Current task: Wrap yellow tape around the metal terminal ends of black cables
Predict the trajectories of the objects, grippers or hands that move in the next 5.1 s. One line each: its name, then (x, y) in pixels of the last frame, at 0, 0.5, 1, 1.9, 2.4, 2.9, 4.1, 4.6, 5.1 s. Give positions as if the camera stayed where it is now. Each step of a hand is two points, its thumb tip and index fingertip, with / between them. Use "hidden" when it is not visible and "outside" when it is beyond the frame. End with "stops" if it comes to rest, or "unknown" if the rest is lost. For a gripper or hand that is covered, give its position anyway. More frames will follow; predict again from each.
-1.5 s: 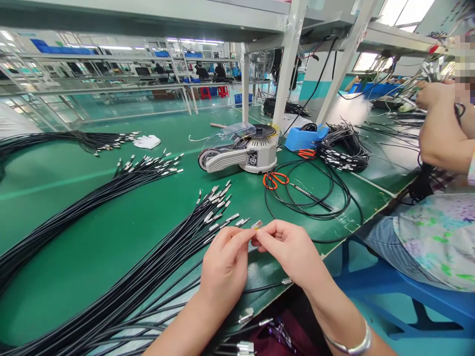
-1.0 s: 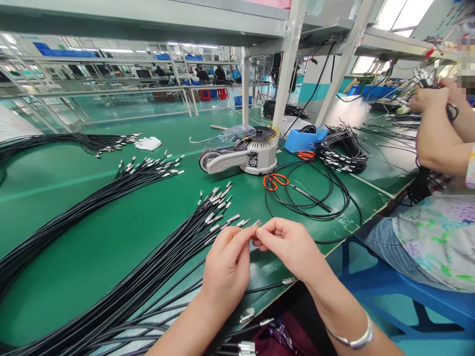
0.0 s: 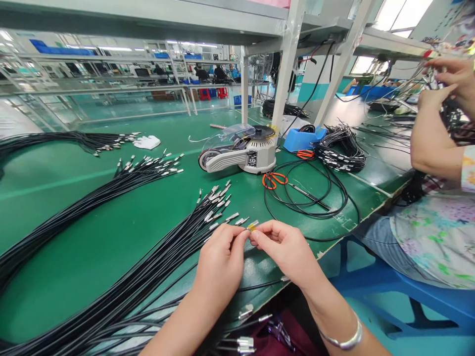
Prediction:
left hand: (244, 233)/(248, 240) (243, 235)/(248, 236) (245, 235)/(250, 232) (241, 236)/(252, 235) (242, 236)/(253, 231) (242, 236)/(252, 227) (249, 231)/(248, 240) (250, 231)/(247, 243) (246, 229)/(244, 238)
right hand: (252, 234)/(252, 238) (262, 233)/(257, 223) (256, 227)/(253, 231) (253, 228)/(250, 233) (254, 229)/(250, 232) (253, 227)/(248, 231) (252, 229)/(249, 232) (251, 229)/(250, 234) (252, 230)/(252, 229)

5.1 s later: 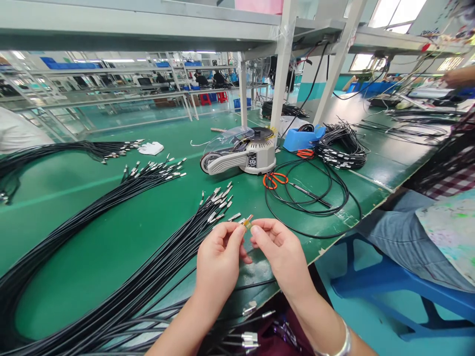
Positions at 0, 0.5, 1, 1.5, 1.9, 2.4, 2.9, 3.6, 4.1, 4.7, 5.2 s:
black cable with metal terminal: (243, 225) (243, 226) (244, 228) (244, 229) (252, 244) (258, 239) (271, 246) (270, 255) (274, 251) (278, 252) (279, 250)
piece of yellow tape: (247, 223) (247, 224) (247, 225) (248, 225) (254, 242) (262, 237) (268, 243) (275, 250) (279, 247) stops
left hand: (247, 227)/(245, 236) (247, 228)/(246, 236) (245, 228)/(246, 240) (247, 230)/(248, 242) (253, 245)/(248, 264) (262, 241)/(258, 252) (273, 250)/(274, 266) (269, 260)/(270, 269) (275, 254)/(280, 262) (284, 254)/(284, 264) (281, 252)/(286, 261)
right hand: (252, 228)/(252, 227) (251, 229)/(251, 235) (251, 229)/(250, 235) (252, 229)/(251, 235) (256, 241)/(258, 234) (272, 232)/(272, 235) (277, 248)/(275, 250) (281, 246)/(280, 249) (285, 245)/(285, 248) stops

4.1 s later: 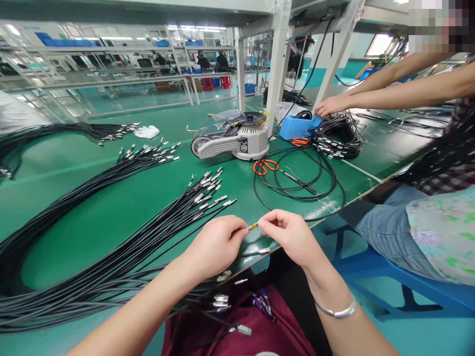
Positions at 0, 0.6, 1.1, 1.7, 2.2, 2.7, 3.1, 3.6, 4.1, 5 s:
black cable with metal terminal: (249, 229) (252, 231) (254, 229) outside outside (169, 352) (159, 310) (178, 285) (178, 279) (206, 316)
black cable with metal terminal: hidden hidden hidden (243, 259) (243, 259) (228, 254) (230, 278) (219, 288) (213, 282) (239, 305)
left hand: (249, 232)/(253, 239) (257, 232)/(258, 241) (255, 231)/(260, 239) outside outside unknown
right hand: (259, 224)/(259, 228) (260, 225)/(260, 230) (261, 225)/(262, 230) (293, 286)/(285, 278) (288, 307)/(281, 301) (255, 293)/(241, 257) (238, 283)/(241, 267) (218, 282)/(222, 274) (210, 278)/(210, 269) (243, 297)/(244, 301)

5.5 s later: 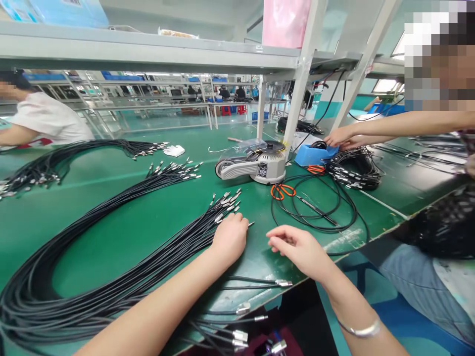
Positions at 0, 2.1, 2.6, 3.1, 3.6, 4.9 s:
black cable with metal terminal: (247, 226) (241, 222) stops
piece of yellow tape: hidden (280, 149) (247, 227) (246, 228) (245, 225) (244, 224)
left hand: (247, 227)/(246, 230) (241, 230)/(244, 223) (238, 228)/(243, 223) (237, 236)/(245, 232) (236, 236)/(247, 229) (238, 231)/(242, 225)
right hand: (272, 240)/(268, 239) (276, 148)/(275, 150) (252, 225)/(252, 231) (246, 227)/(246, 234) (246, 226)/(244, 233) (246, 226)/(245, 227)

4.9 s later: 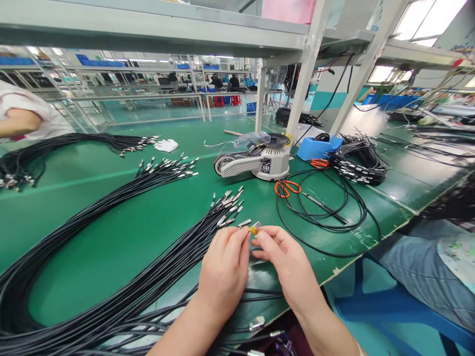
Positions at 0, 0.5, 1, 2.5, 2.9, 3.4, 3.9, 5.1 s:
black cable with metal terminal: (249, 230) (249, 233) (250, 235) (271, 253) (278, 259) (274, 265) (281, 267) (294, 317)
piece of yellow tape: (255, 231) (255, 235) (254, 234) (274, 251) (280, 258) (282, 261) (287, 265) hidden
left hand: (248, 240)/(252, 232) (246, 239)/(251, 240) (253, 236)/(251, 249) (275, 258)/(277, 263) (273, 264)/(278, 262) (270, 271)/(272, 275) (281, 268)/(281, 284) (258, 271)/(262, 271)
right hand: (259, 234)/(255, 234) (259, 240)/(257, 245) (259, 240)/(259, 246) (280, 250)/(280, 254) (284, 253)/(283, 262) (289, 259)/(289, 263) (296, 265)/(294, 267) (306, 304)/(312, 319)

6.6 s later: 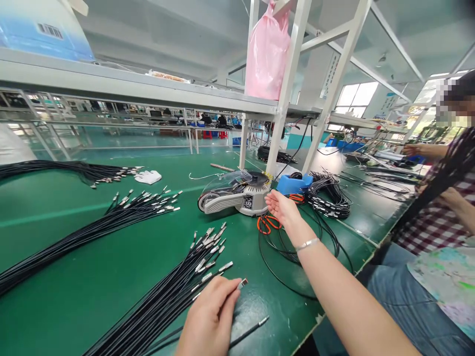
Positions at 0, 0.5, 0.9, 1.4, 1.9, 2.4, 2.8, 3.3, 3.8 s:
black cable with metal terminal: (239, 286) (233, 285) (237, 284) (234, 286) (236, 294) stops
slim utility knife: (307, 244) (307, 244) (307, 244) (307, 244) (314, 219) (259, 301) (258, 305) stops
left hand: (236, 292)/(244, 287) (231, 290)/(238, 289) (233, 289)/(237, 294) (227, 290)/(230, 297) (229, 296)/(234, 301) (231, 299)/(235, 306) stops

